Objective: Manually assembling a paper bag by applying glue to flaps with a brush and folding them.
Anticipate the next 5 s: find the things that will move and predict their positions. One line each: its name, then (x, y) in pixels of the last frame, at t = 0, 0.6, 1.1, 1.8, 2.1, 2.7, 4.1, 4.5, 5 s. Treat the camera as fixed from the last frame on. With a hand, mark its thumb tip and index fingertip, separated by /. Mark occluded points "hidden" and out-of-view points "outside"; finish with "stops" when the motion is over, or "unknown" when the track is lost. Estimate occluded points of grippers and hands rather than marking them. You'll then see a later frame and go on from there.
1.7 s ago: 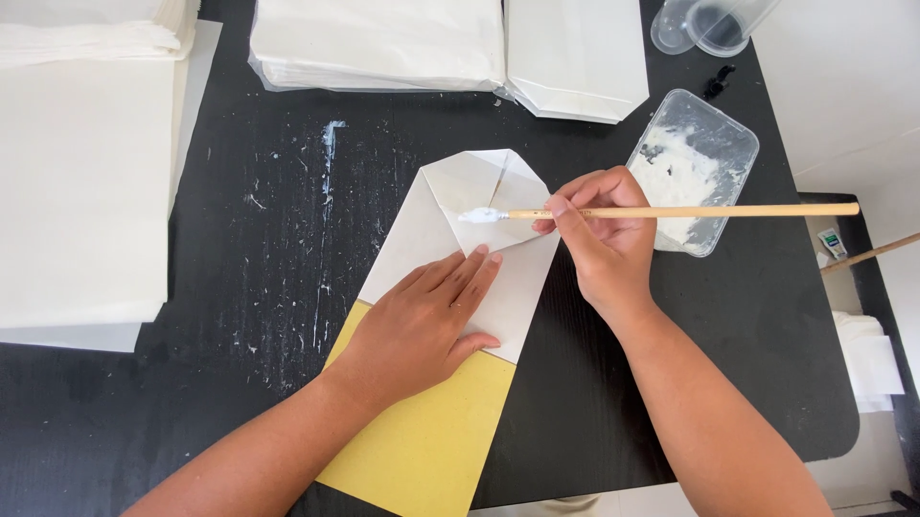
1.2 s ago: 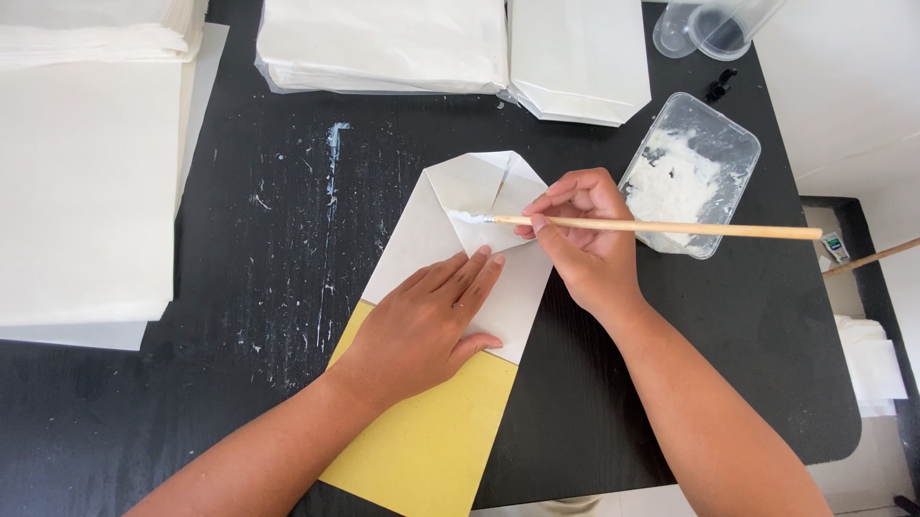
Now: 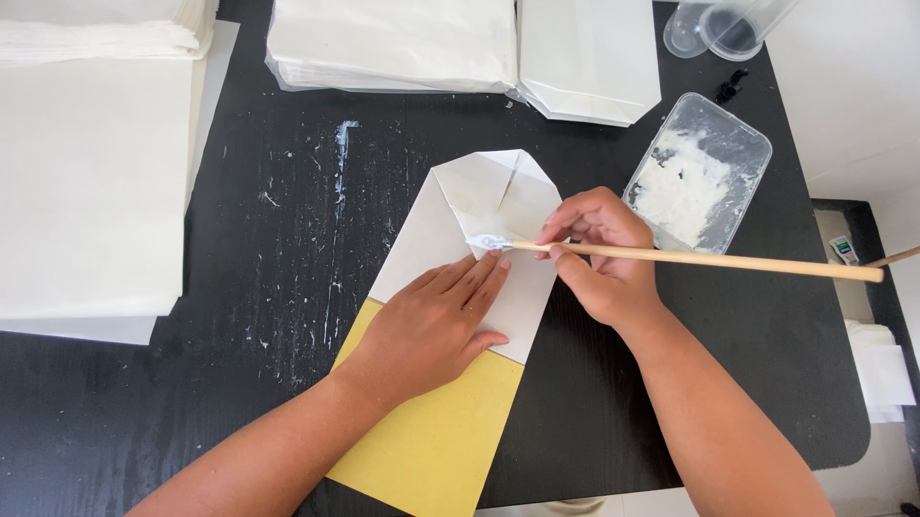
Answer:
wooden-handled glue brush: (676, 257) (665, 254) (647, 250) (695, 255) (684, 257) (698, 256) (695, 183) (709, 175) (659, 175)
white paper bag with yellow card insert: (450, 322) (451, 321) (452, 322) (451, 324) (450, 324) (452, 324) (448, 333) (477, 335) (466, 322)
left hand: (509, 342)/(507, 268) (508, 340)/(512, 271) (507, 340)/(511, 276) (519, 376)/(517, 284) (521, 394)/(517, 289) (522, 396)/(519, 289) (479, 407)/(485, 299) (557, 408)/(523, 310) (438, 257)/(450, 222)
right hand: (552, 248)/(554, 225) (553, 239)/(554, 218) (541, 230)/(544, 210) (564, 252)/(562, 231) (555, 258)/(551, 237) (561, 257)/(557, 237) (604, 187)/(632, 160) (632, 179)/(636, 190) (577, 198)/(590, 188)

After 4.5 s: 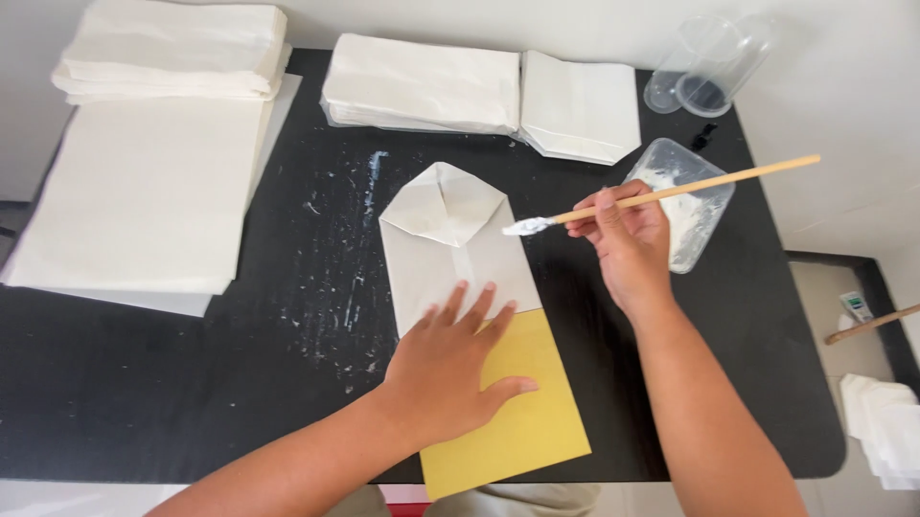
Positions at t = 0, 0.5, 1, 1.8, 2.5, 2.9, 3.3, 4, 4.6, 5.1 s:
wooden-handled glue brush: (663, 194) (624, 194) (603, 197) (609, 196) (599, 183) (618, 184) (599, 192) (615, 199) (590, 188) (604, 185)
left hand: (535, 382)/(512, 303) (444, 257)/(456, 228) (445, 250)/(459, 233) (445, 249)/(456, 231) stops
right hand: (602, 195)/(607, 206) (559, 210)/(571, 204) (525, 222)/(537, 212) (532, 215)/(544, 207) (525, 204)/(537, 207) (533, 200)/(545, 203) (520, 217)/(533, 212) (528, 216)/(540, 208) (521, 206)/(531, 210) (525, 203)/(538, 207)

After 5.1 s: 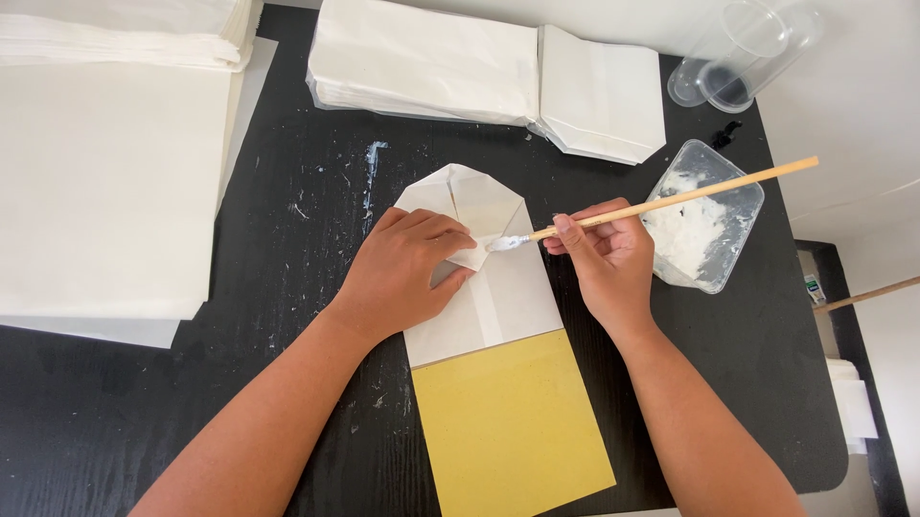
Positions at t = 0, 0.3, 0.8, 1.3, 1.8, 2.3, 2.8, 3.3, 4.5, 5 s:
wooden-handled glue brush: (654, 204) (657, 205) (647, 222) (648, 228) (644, 240) (646, 256) (654, 261) (669, 273) (666, 281) (754, 242)
right hand: (560, 219)/(573, 222) (562, 220)/(575, 222) (560, 234)/(576, 233) (561, 241)/(578, 234) (556, 250)/(578, 244) (567, 260)/(587, 257) (565, 261)/(586, 260) (565, 265)/(590, 263) (570, 269)/(588, 271) (655, 219)/(708, 192)

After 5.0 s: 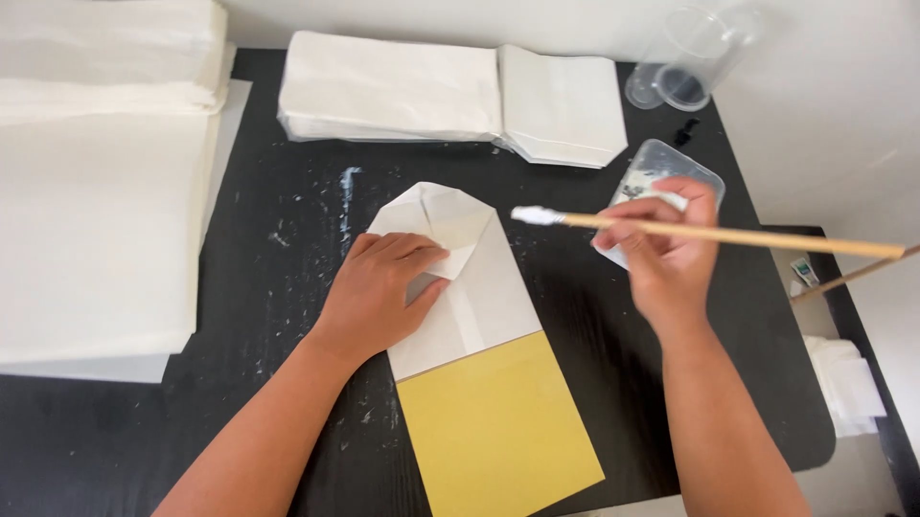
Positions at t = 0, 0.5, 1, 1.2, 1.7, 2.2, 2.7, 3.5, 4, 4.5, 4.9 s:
wooden-handled glue brush: (707, 233) (790, 176) (744, 171) stops
left hand: (438, 282)/(444, 259) (441, 284)/(449, 257) (442, 284)/(447, 255) (435, 282)/(436, 245) (422, 282)/(430, 247) (425, 288)/(435, 264) (431, 280)/(434, 265) (429, 256)/(434, 252) (434, 293)/(434, 260) (411, 290)/(410, 276) (422, 297)/(424, 268)
right hand: (614, 219)/(660, 189) (737, 173)/(766, 158) (705, 172)/(722, 164) (732, 165)/(751, 162) (572, 248)/(578, 201) (484, 297)/(464, 258) (478, 283)/(466, 256) (471, 257)/(465, 240) (465, 274)/(457, 237) (487, 271)/(481, 258) (485, 266)/(486, 265)

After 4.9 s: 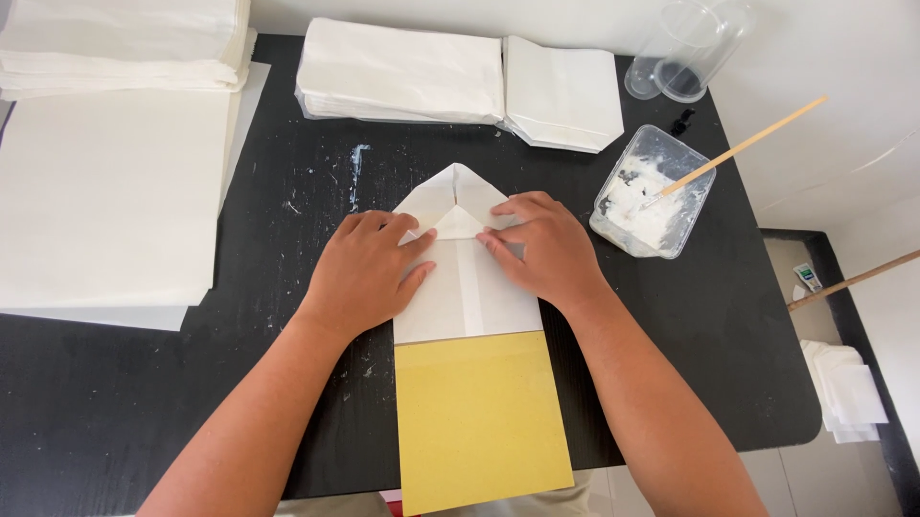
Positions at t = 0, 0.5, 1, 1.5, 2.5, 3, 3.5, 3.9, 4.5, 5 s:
left hand: (425, 266)/(429, 241) (418, 261)/(421, 246) (416, 257)/(422, 245) (412, 252)/(414, 249) (438, 269)/(430, 236) (420, 272)/(419, 245) (436, 264)/(420, 244) (447, 268)/(426, 252) (441, 262)/(429, 236) (479, 257)/(470, 213)
right hand: (485, 239)/(487, 240) (471, 243)/(476, 220) (462, 244)/(465, 210) (481, 234)/(479, 211) (459, 245)/(454, 219) (497, 267)/(498, 234) (457, 273)/(471, 235) (476, 270)/(489, 241) (450, 253)/(453, 220) (469, 255)/(481, 213)

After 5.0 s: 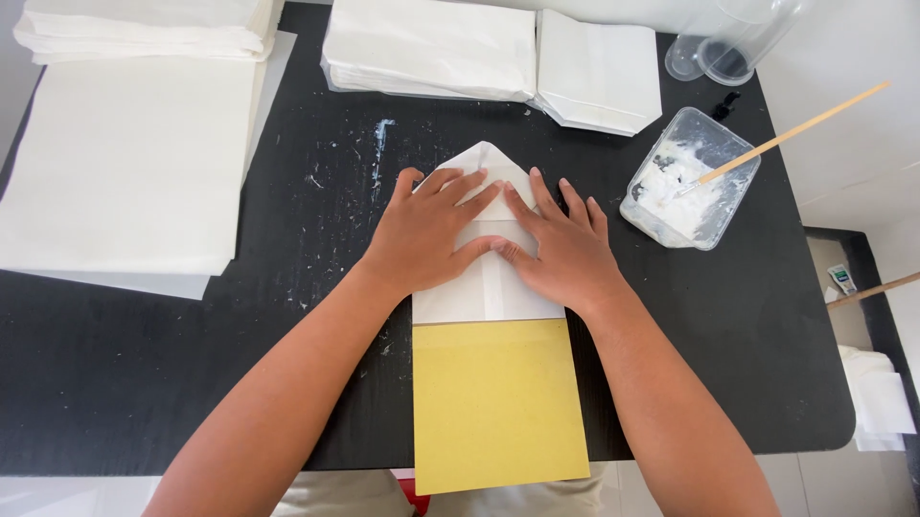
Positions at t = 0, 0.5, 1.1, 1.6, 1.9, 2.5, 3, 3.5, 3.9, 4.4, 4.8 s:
wooden-handled glue brush: (782, 138) (782, 138) (782, 138) (790, 138) (871, 124) (840, 119) (847, 120) (811, 117) (832, 125) (863, 132) (881, 134)
left hand: (503, 239)/(496, 193) (452, 232)/(426, 227) (472, 264)/(477, 206) (471, 266)/(479, 207) (472, 267)/(480, 208) (470, 267)/(477, 207) (469, 266)/(477, 208) (469, 267)/(477, 209) (470, 266)/(478, 208) (471, 263)/(476, 208) (467, 239)/(450, 176)
right hand: (493, 236)/(506, 193) (494, 237)/(508, 192) (855, 146)/(868, 165) (760, 148)/(761, 151) (836, 132)/(838, 142) (805, 137)/(787, 132) (805, 135)/(790, 134) (761, 134)/(763, 154) (762, 153)/(757, 141) (768, 166)/(764, 151) (789, 150)/(789, 144)

